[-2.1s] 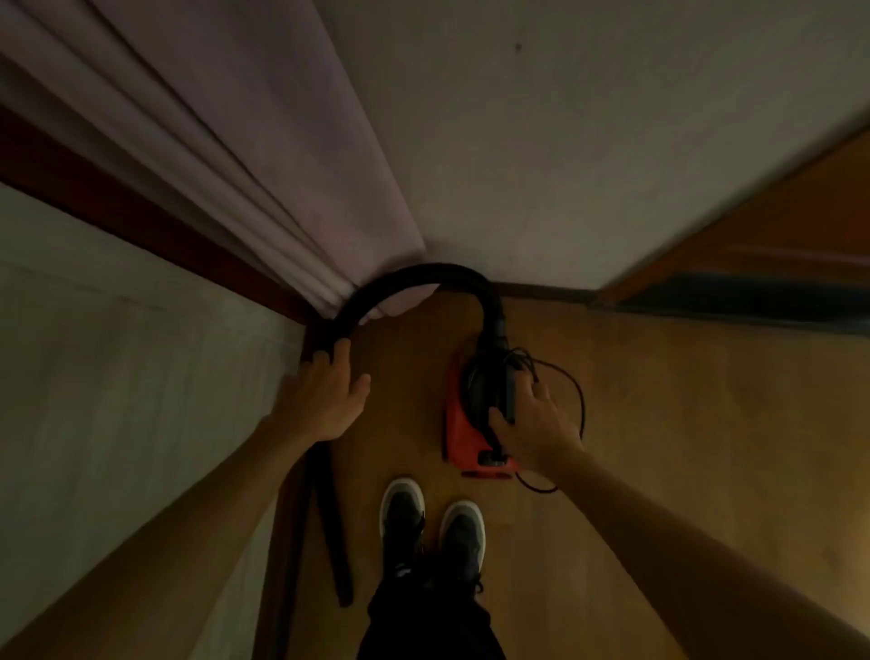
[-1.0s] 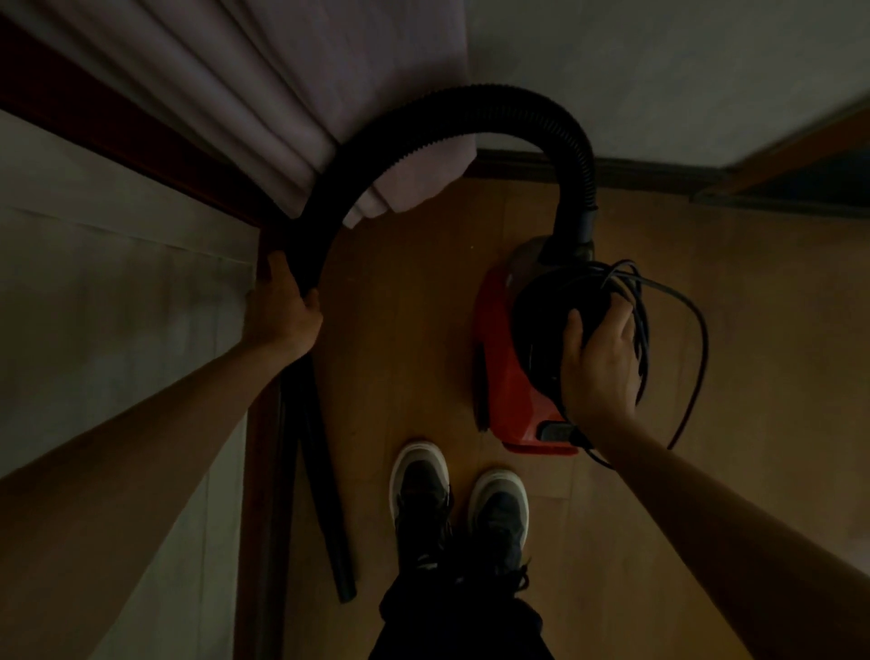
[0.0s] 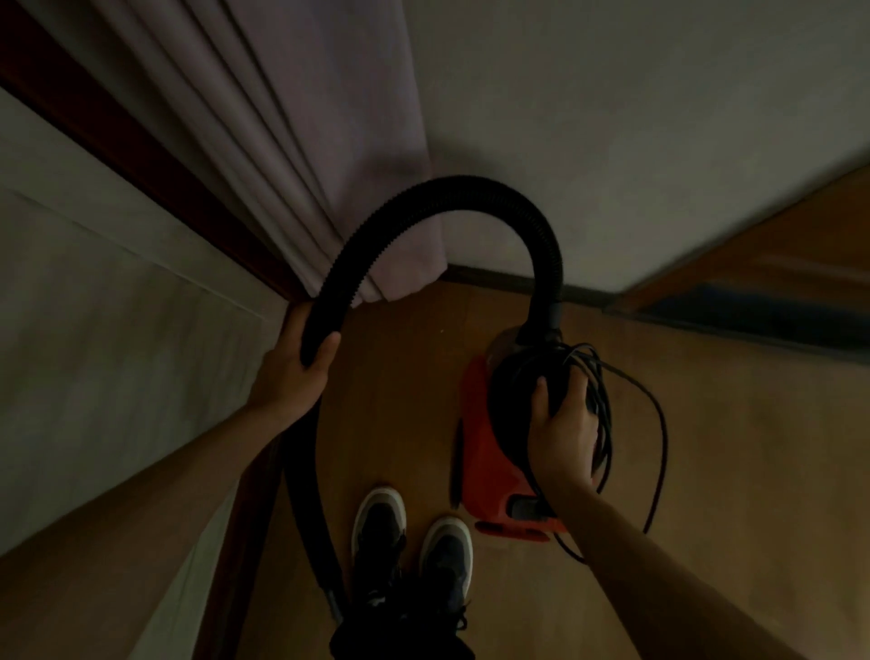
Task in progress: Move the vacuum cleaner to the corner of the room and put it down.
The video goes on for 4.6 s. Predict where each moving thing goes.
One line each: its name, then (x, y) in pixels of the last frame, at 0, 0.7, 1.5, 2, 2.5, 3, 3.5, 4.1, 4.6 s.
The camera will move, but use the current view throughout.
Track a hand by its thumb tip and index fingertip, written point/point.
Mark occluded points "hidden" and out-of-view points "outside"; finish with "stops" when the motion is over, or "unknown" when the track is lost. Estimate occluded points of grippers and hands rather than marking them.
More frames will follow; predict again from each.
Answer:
red and black vacuum cleaner: (521, 435) (762, 554) hidden hidden hidden hidden hidden hidden hidden
black power plug with cord: (544, 506) outside hidden hidden hidden hidden hidden hidden hidden
left hand: (337, 328)/(325, 298) (283, 61)/(279, 4) unknown
right hand: (545, 379)/(562, 365) outside unknown

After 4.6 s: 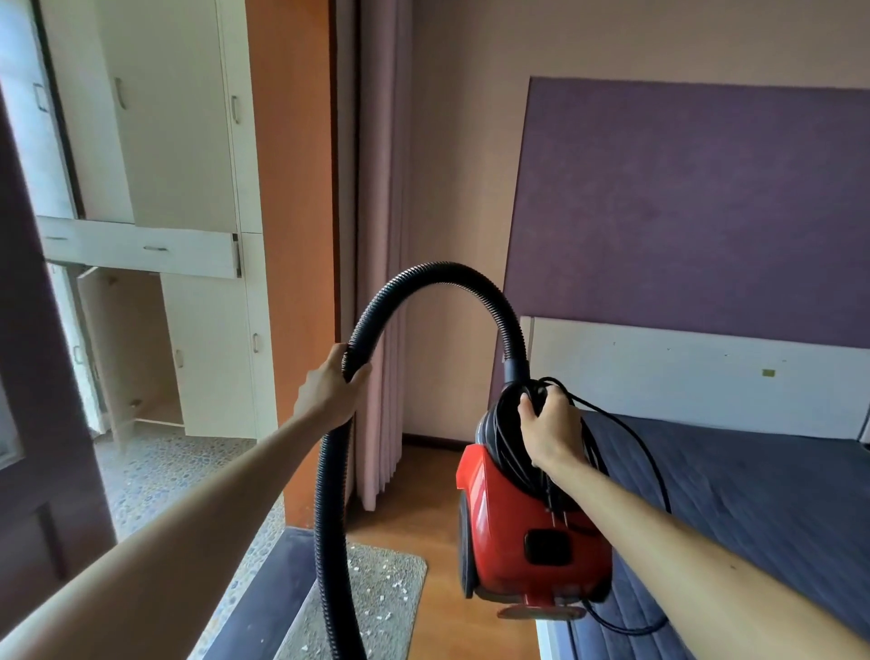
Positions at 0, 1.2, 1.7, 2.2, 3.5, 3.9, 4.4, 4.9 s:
red and black vacuum cleaner: (530, 506) (488, 384) (494, 356) (490, 351) (450, 315) (447, 315) (438, 344) (431, 382)
black ribbed vacuum hose: (357, 354) (396, 296) (422, 281) (426, 286) (402, 276) (411, 287) (401, 322) (391, 374)
black power plug with cord: (557, 501) (502, 381) (504, 352) (499, 349) (459, 311) (456, 308) hidden hidden
left hand: (366, 364)/(353, 348) (399, 308)/(392, 303) (422, 291)/(416, 290) (424, 295)/(417, 294) (394, 288)/(386, 287) (395, 302)/(386, 299) (390, 340)/(378, 339) (389, 388)/(377, 390)
right hand: (523, 392)/(533, 400) (487, 322)/(492, 328) (490, 308)/(496, 312) (488, 311)/(492, 313) (442, 294)/(443, 296) (430, 303)/(429, 303) (417, 336)/(414, 335) (414, 375)/(416, 376)

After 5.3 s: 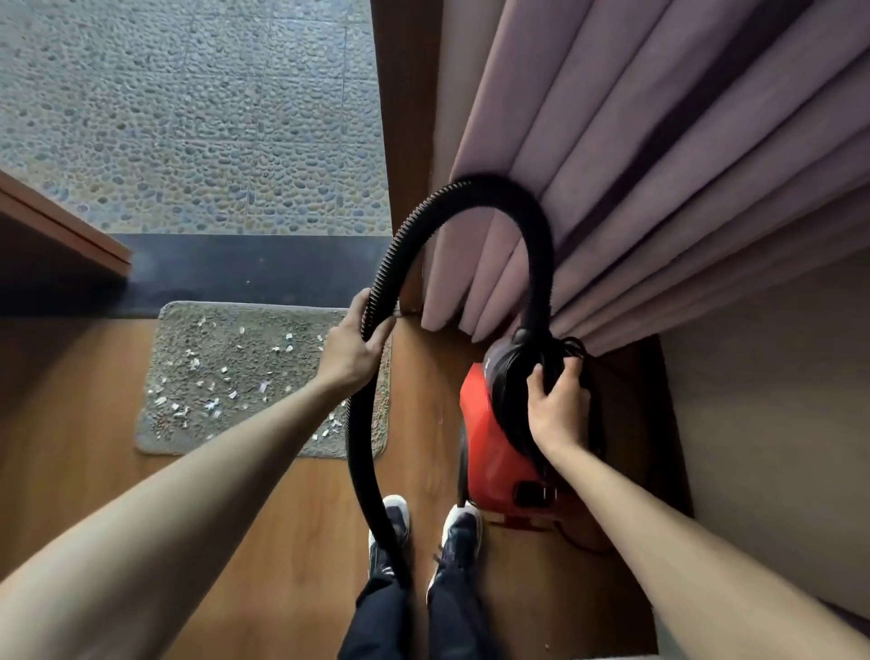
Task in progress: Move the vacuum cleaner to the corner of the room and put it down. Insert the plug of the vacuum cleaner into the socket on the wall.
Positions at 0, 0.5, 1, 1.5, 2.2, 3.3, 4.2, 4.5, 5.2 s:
red and black vacuum cleaner: (519, 435) (480, 436) (467, 437) (460, 421) stops
black ribbed vacuum hose: (382, 297) (361, 367) (369, 376) (374, 364) (368, 362) (429, 358) stops
black power plug with cord: hidden (501, 472) (476, 467) (466, 456) stops
left hand: (395, 317)/(379, 290) (366, 382)/(349, 362) (372, 387)/(358, 371) (378, 378)/(365, 364) (370, 382)/(360, 370) (414, 296)/(371, 249) (551, 114)/(504, 7) (527, 174)/(507, 86) (540, 347)/(544, 293)
right hand: (541, 366)/(553, 371) (480, 391)/(491, 387) (467, 396)/(476, 394) (459, 389)/(469, 387) (458, 388)/(468, 385) (484, 299)/(510, 244) (623, 135)/(684, 66) (648, 174)/(732, 112) (644, 437)/(701, 415)

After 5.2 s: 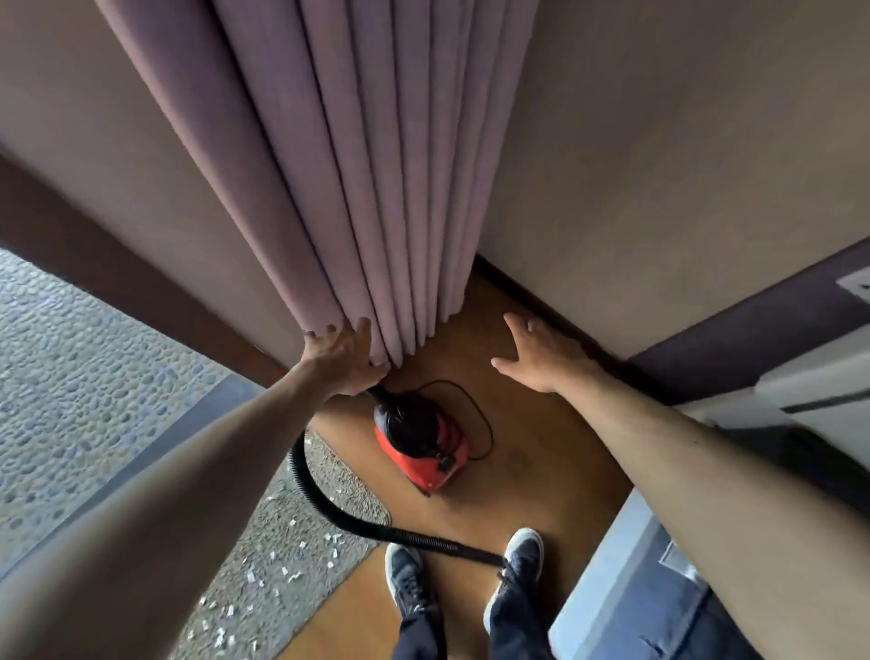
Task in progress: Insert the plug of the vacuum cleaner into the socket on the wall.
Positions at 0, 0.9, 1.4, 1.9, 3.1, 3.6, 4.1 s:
black power plug with cord: (443, 460) (443, 460) (443, 460) (450, 454) (556, 324) (669, 290) (810, 275)
left hand: (389, 364)/(363, 327) (403, 465)/(388, 437) (403, 444)/(406, 408) (391, 427)/(397, 404) (471, 390)/(483, 380) (568, 371)/(576, 358) (694, 370)/(706, 365)
right hand: (491, 357)/(509, 313) (455, 480)/(470, 457) (419, 467)/(433, 462) (443, 444)/(438, 456) (545, 329)/(544, 331) (662, 296)/(659, 296) (805, 282)/(810, 286)

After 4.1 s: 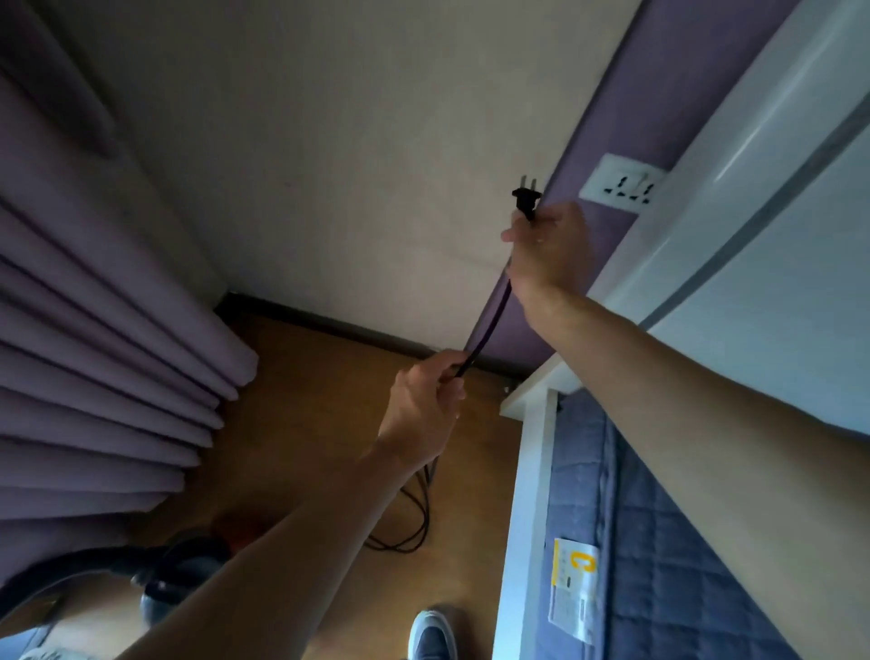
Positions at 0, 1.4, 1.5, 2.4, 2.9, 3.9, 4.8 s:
black power plug with cord: (526, 199) (612, 201) stops
left hand: (453, 376)/(468, 360) (556, 334)/(569, 312) (560, 335)/(569, 312) (542, 338)/(555, 314) (541, 333)/(552, 310) (543, 325)/(552, 299) (504, 274)/(479, 221)
right hand: (522, 209)/(531, 213) (621, 213)/(628, 213) (620, 212)/(628, 215) (604, 221)/(601, 227) (609, 225)/(603, 226) (613, 213)/(615, 207) (569, 222)/(628, 158)

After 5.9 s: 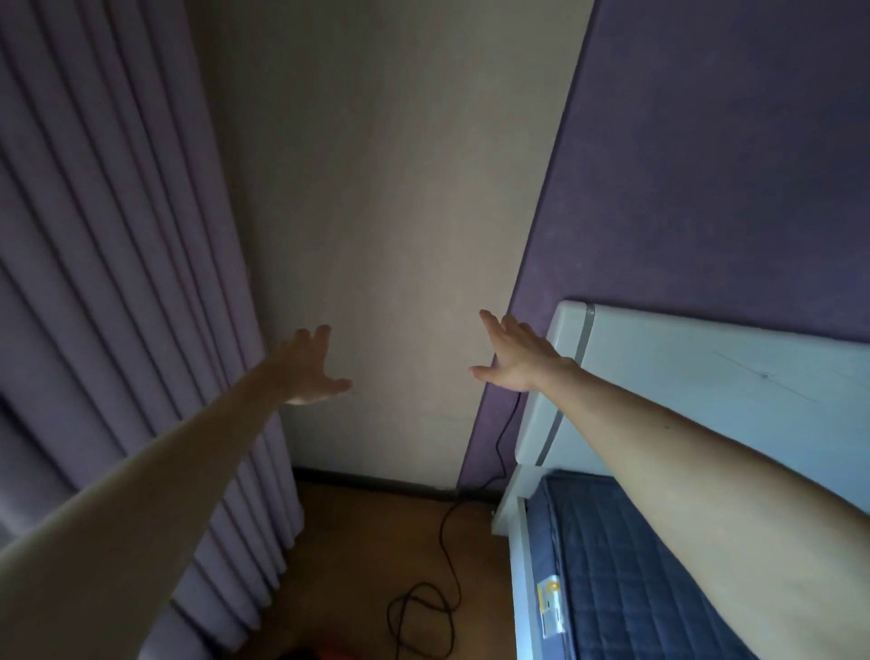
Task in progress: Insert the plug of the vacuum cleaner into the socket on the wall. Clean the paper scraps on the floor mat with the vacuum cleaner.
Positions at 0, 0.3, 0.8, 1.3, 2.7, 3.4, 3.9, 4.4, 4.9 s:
left hand: (353, 383)/(322, 325) (327, 459)/(297, 395) (304, 624)/(281, 565) outside outside outside outside outside outside
right hand: (469, 371)/(484, 310) (452, 445)/(463, 377) (424, 622)/(439, 553) outside outside outside outside outside outside

